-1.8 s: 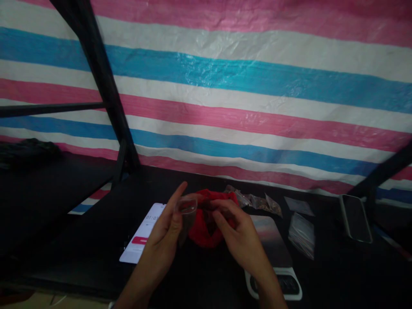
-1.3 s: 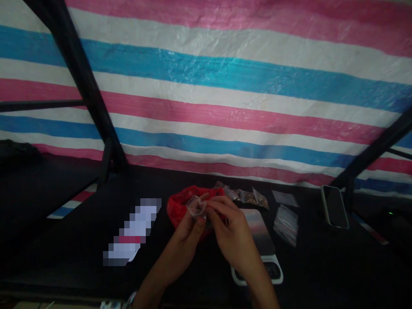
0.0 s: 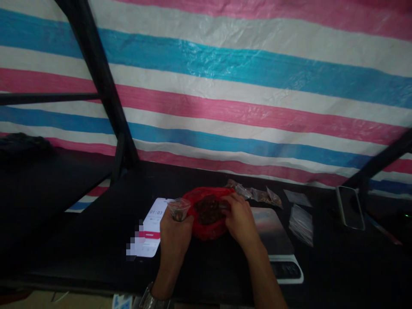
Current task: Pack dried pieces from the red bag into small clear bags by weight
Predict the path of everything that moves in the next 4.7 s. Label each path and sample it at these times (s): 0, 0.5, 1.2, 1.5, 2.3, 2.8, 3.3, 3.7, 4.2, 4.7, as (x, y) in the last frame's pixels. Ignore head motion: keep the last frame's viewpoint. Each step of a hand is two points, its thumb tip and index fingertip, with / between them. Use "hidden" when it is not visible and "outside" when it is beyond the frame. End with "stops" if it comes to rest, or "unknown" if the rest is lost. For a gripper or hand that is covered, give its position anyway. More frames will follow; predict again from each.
small clear zip bag: (179, 211) (178, 208) (191, 220) (198, 219) (217, 223) (204, 211) (189, 216) (187, 220) (205, 218) (205, 218)
small clear scoop cup: (223, 208) (217, 212) (214, 224) (218, 218) (221, 216) (235, 198) (214, 213) (214, 212) (215, 208) (215, 203)
left hand: (190, 215)/(187, 206) (192, 210)/(189, 203) (205, 225)/(204, 215) (209, 216)/(204, 211) (222, 221)/(223, 212) (214, 204)/(204, 197) (198, 209)/(193, 208) (192, 205)/(189, 203) (208, 217)/(207, 208) (214, 214)/(207, 205)
right hand: (225, 210)/(218, 200) (224, 219)/(209, 208) (226, 230)/(207, 220) (220, 223)/(210, 214) (236, 218)/(214, 210) (237, 205)/(227, 191) (217, 219)/(208, 210) (212, 220)/(204, 211) (222, 212)/(215, 200) (223, 207)/(217, 197)

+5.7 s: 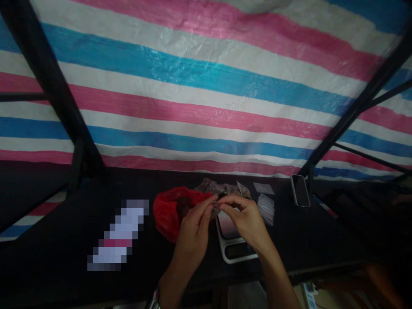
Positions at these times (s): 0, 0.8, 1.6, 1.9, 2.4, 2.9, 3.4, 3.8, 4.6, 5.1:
small clear zip bag: (216, 210) (239, 218) (239, 218) (239, 218) (226, 206) (192, 213) (186, 221) (191, 220) (192, 219) (204, 211)
left hand: (211, 204)/(217, 196) (205, 211)/(211, 214) (206, 222)/(212, 225) (210, 219)/(215, 221) (219, 217)/(217, 203) (189, 209)/(186, 209) (181, 219)/(183, 215) (184, 218)/(187, 211) (184, 215)/(189, 213) (200, 217)/(198, 200)
right hand: (219, 204)/(216, 204) (257, 194)/(252, 195) (256, 200)/(248, 201) (248, 203)/(243, 205) (232, 198)/(231, 203) (194, 201)/(187, 200) (185, 208)/(179, 206) (189, 207)/(184, 205) (190, 207)/(183, 209) (208, 199)/(210, 200)

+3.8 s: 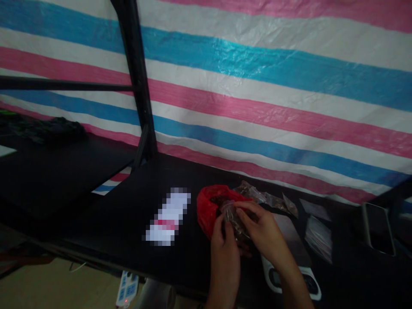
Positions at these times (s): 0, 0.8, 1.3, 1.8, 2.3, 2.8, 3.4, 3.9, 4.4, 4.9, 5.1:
small clear zip bag: (234, 222) (232, 221) (247, 217) (277, 234) (277, 234) (279, 234) (279, 234) (274, 229) (276, 230) (283, 238) (283, 241)
left hand: (228, 218)/(228, 211) (227, 215)/(229, 214) (248, 224)/(246, 203) (253, 223)/(250, 211) (253, 220)/(252, 212) (254, 223)/(256, 215) (253, 225)/(255, 217) (276, 225)/(273, 224) (274, 219)/(271, 219) (281, 227)/(279, 227) (281, 229)/(280, 228)
right hand: (236, 209)/(229, 205) (237, 210)/(229, 209) (266, 208)/(262, 208) (306, 221)/(298, 222) (311, 220)/(302, 221) (300, 220)/(290, 218) (295, 219)/(291, 220) (292, 223)/(290, 216) (295, 221)/(300, 220) (294, 223)/(295, 212) (292, 226)/(292, 216)

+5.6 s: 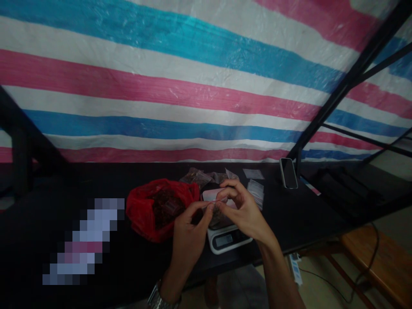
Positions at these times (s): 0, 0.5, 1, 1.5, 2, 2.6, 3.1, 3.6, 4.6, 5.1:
small clear zip bag: (218, 215) (209, 213) (217, 207) (220, 181) stops
small clear zip bag: hidden hidden hidden hidden (251, 186) (198, 215) (166, 214) (151, 218) hidden hidden
left hand: (212, 205)/(214, 206) (199, 207)/(205, 207) (201, 210)/(209, 203) (171, 210)/(181, 205) (180, 214)/(189, 211) (199, 215)/(196, 199) (162, 209)/(150, 199) (154, 210)/(150, 204) unknown
right hand: (216, 202)/(220, 187) (207, 203)/(213, 182) (220, 189)/(224, 181) (255, 175)/(254, 172) (250, 184)/(251, 182) (206, 208)/(202, 181) (186, 194)/(183, 189) (180, 208)/(170, 202) (177, 223)/(158, 221) (171, 222)/(171, 214)

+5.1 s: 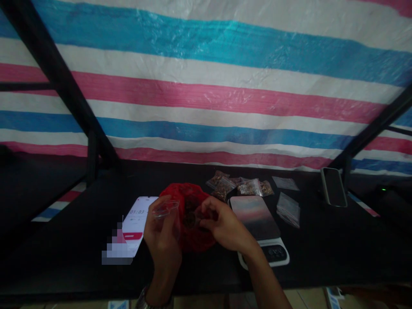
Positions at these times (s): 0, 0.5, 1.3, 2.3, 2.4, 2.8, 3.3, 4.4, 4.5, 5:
small clear zip bag: hidden (194, 218) (195, 216) (205, 219) (202, 219) (177, 217) (168, 214) (182, 223) (182, 223) (174, 217)
small clear scoop cup: (200, 215) (205, 203) (203, 211) (208, 210) (206, 209) (211, 216) hidden (203, 208) (202, 206) (195, 205)
red plastic bag of dried pieces: (190, 216) (199, 217) (197, 213) (197, 213) (197, 213) (197, 213) (198, 206) (192, 206) stops
right hand: (202, 225)/(202, 216) (212, 210)/(208, 198) (212, 215)/(196, 210) (212, 217)/(198, 200) (212, 214)/(196, 201) (219, 216)/(200, 206) (228, 220)/(209, 206) (211, 211)/(194, 206) (211, 210)/(196, 204) (203, 211)/(188, 202)

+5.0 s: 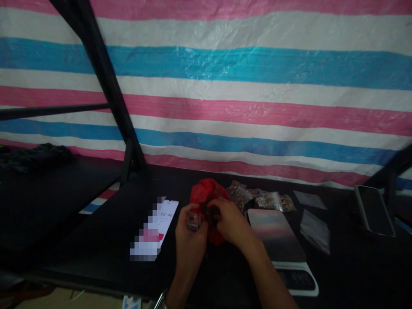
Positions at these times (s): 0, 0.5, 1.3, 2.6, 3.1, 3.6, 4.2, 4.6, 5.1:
small clear zip bag: (194, 221) (202, 224) (190, 220) (186, 219) (203, 223) (191, 225) (188, 222) (190, 219) (213, 226)
small clear scoop cup: (213, 212) (214, 209) (216, 203) (212, 211) (206, 217) (218, 217) (219, 228) (217, 218) (217, 220)
red plastic bag of dried pieces: (210, 210) (212, 212) (212, 212) (212, 218) (213, 215) (212, 217) (220, 230) (219, 230) (224, 230)
left hand: (204, 220)/(198, 207) (209, 216)/(199, 201) (202, 212)/(190, 203) (197, 211)/(189, 204) (212, 216)/(204, 206) (197, 220)/(189, 214) (200, 222)/(190, 214) (200, 209)/(188, 205) (218, 222)/(213, 209)
right hand: (220, 219)/(206, 209) (221, 214)/(210, 204) (224, 207)/(208, 198) (216, 216)/(207, 206) (215, 219)/(192, 222) (230, 223)/(212, 214) (228, 239)/(207, 229) (225, 228)/(217, 214) (230, 222)/(207, 223)

